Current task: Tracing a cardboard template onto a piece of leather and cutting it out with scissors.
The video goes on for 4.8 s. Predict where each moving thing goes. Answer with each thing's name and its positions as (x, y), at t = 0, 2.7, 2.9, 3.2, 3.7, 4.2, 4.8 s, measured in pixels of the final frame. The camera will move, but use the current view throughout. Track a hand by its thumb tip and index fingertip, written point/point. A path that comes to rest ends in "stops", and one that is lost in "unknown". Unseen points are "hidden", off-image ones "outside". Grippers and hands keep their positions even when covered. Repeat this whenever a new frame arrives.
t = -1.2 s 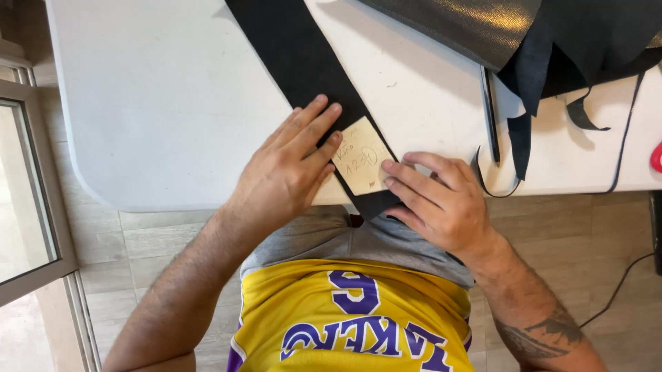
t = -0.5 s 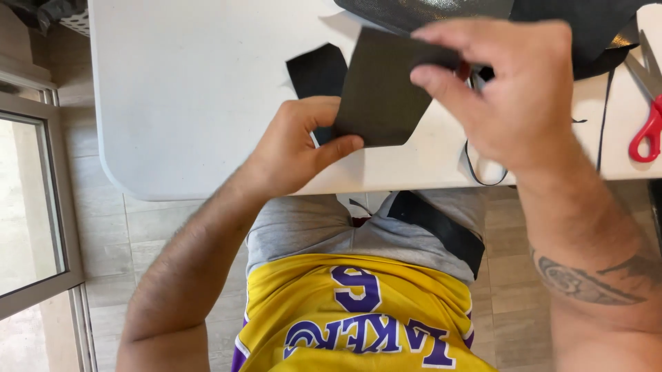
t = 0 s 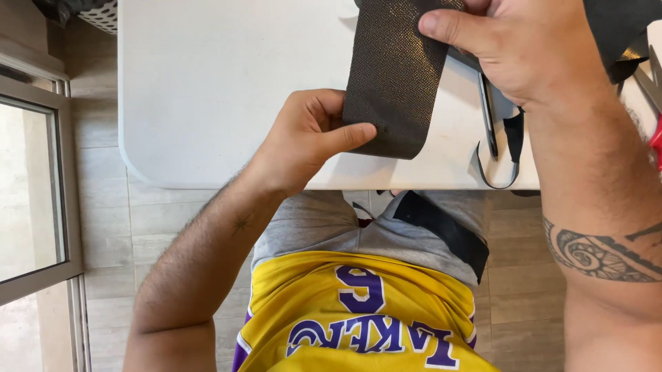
long black leather strip: (398, 62) hidden (311, 44) (311, 44) (311, 44) (327, 52) (325, 64)
cardboard template: hidden hidden (373, 68) (350, 122) (362, 124) (355, 123) (357, 126)

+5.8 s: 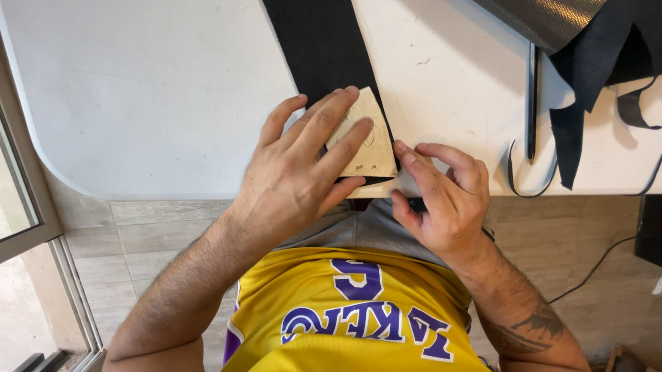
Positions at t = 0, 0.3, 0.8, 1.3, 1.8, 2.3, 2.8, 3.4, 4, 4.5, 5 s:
cardboard template: (360, 134) (354, 141) (361, 139) (379, 134) (367, 168) (360, 140) (354, 136) (351, 136) stops
left hand: (361, 174)/(366, 126) (345, 154)/(355, 151) (350, 156)/(359, 149) (360, 161)/(355, 169) (389, 218)/(382, 180) (342, 190)/(317, 146) (345, 195)/(319, 130) (348, 192)/(311, 126) (345, 195)/(311, 126) (342, 197)/(310, 127) (338, 199)/(328, 156)
right hand: (392, 190)/(404, 153) (392, 188)/(402, 151) (392, 188)/(402, 151) (390, 207)/(399, 167) (393, 165)/(387, 158) (376, 127)/(369, 122) (370, 120)/(363, 117) (366, 123)/(361, 122) (362, 119)/(357, 119) (357, 124)/(351, 127) (358, 125)/(350, 128)

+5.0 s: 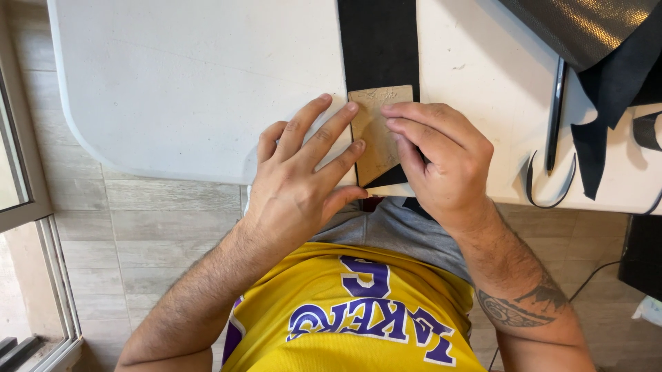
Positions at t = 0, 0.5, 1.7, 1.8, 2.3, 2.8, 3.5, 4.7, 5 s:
black pencil: (555, 116) (555, 116) (555, 116) (555, 116) (555, 116) (555, 116) (555, 116) (477, 130) (479, 130)
left hand: (361, 193)/(359, 149) (364, 193)/(358, 150) (355, 175)/(357, 150) (354, 177)/(358, 155) (355, 178)/(357, 160) (355, 177)/(357, 156) (369, 167)/(354, 160) (375, 164)/(397, 142) (379, 159)/(399, 143)
right hand: (395, 120)/(388, 122) (411, 147)/(418, 137) (396, 164)/(414, 138) (395, 164)/(415, 136) (396, 164)/(414, 136) (394, 165)/(410, 138) (395, 166)/(408, 138) (439, 134)/(429, 149) (441, 134)/(431, 149)

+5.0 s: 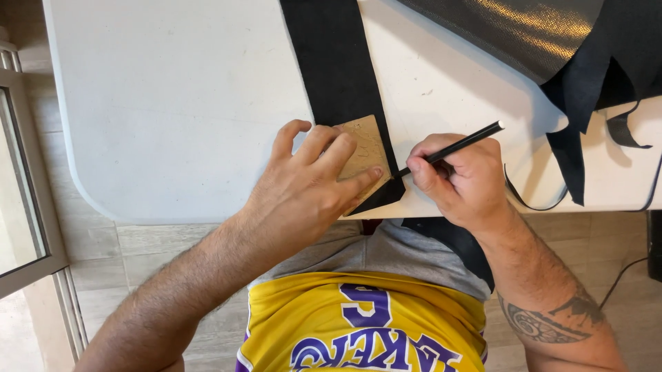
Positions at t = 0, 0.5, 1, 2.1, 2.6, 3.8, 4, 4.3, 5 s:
black pencil: (449, 150) (427, 176) (433, 174) (402, 212) (466, 162) (434, 232) (430, 232) (428, 230) (407, 176)
left hand: (362, 185)/(378, 168) (369, 184)/(379, 168) (366, 185)/(369, 181) (361, 185)/(366, 181) (363, 185)/(367, 178) (363, 189)/(386, 171) (362, 190)/(385, 172) (362, 191)/(386, 171) (358, 190)/(379, 168)
right hand: (413, 157)/(410, 171) (384, 186)/(386, 189) (388, 187)/(390, 189) (359, 222)/(363, 217) (422, 174)/(418, 178) (417, 209)/(417, 205) (412, 207)/(414, 202) (409, 201)/(411, 201) (391, 147)/(389, 143)

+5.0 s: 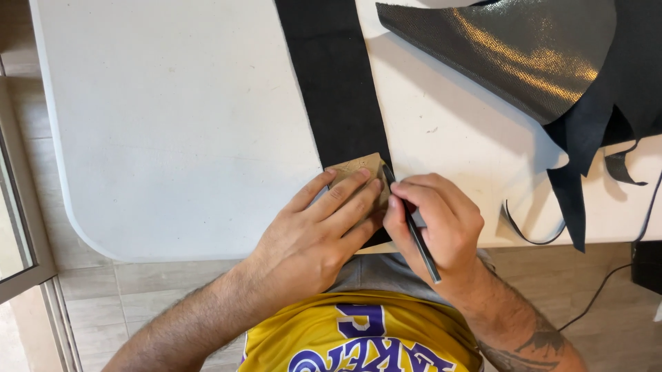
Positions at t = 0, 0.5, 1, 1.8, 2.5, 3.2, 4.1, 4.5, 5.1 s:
long black leather strip: (339, 101) (339, 101) (339, 101) (339, 101) (339, 101) (339, 101) (339, 101) (339, 101) (319, 206)
cardboard template: (360, 188) (360, 188) (360, 188) (360, 188) (360, 188) (361, 197) (355, 213) (570, 47) (533, 103)
black pencil: (412, 224) (410, 214) (433, 208) (432, 190) (398, 170) (517, 245) hidden hidden hidden
red-handled scissors: hidden hidden hidden hidden hidden hidden outside outside (595, 300)
left hand: (362, 232)/(383, 210) (360, 234)/(383, 208) (362, 236)/(384, 207) (359, 237)/(385, 208) (359, 237)/(385, 201) (373, 248)/(371, 199) (375, 242)/(378, 145) (526, 100)/outside (351, 260)/(313, 206)
right hand: (395, 193)/(394, 189) (395, 184)/(393, 180) (402, 183)/(400, 175) (393, 168)/(391, 163) (354, 168)/(353, 166) (473, 233)/(455, 216) unknown

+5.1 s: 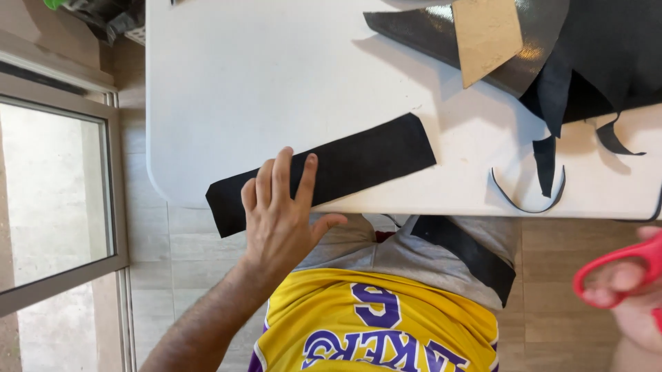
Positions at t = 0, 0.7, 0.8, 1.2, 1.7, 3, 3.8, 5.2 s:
long black leather strip: (324, 174) (326, 215) (329, 221) (341, 209) (351, 207) (350, 208) (354, 212) (353, 214)
red-handled scissors: (563, 243) (440, 301) (434, 302) (428, 299) (398, 256) (399, 259) (397, 241) (397, 227)
left hand: (349, 220)/(316, 167) (320, 224)/(352, 239) (333, 230)/(357, 230) (363, 217)/(382, 232) (376, 222)/(385, 239) (377, 223)/(381, 235) (365, 222)/(378, 242) (370, 221)/(382, 241)

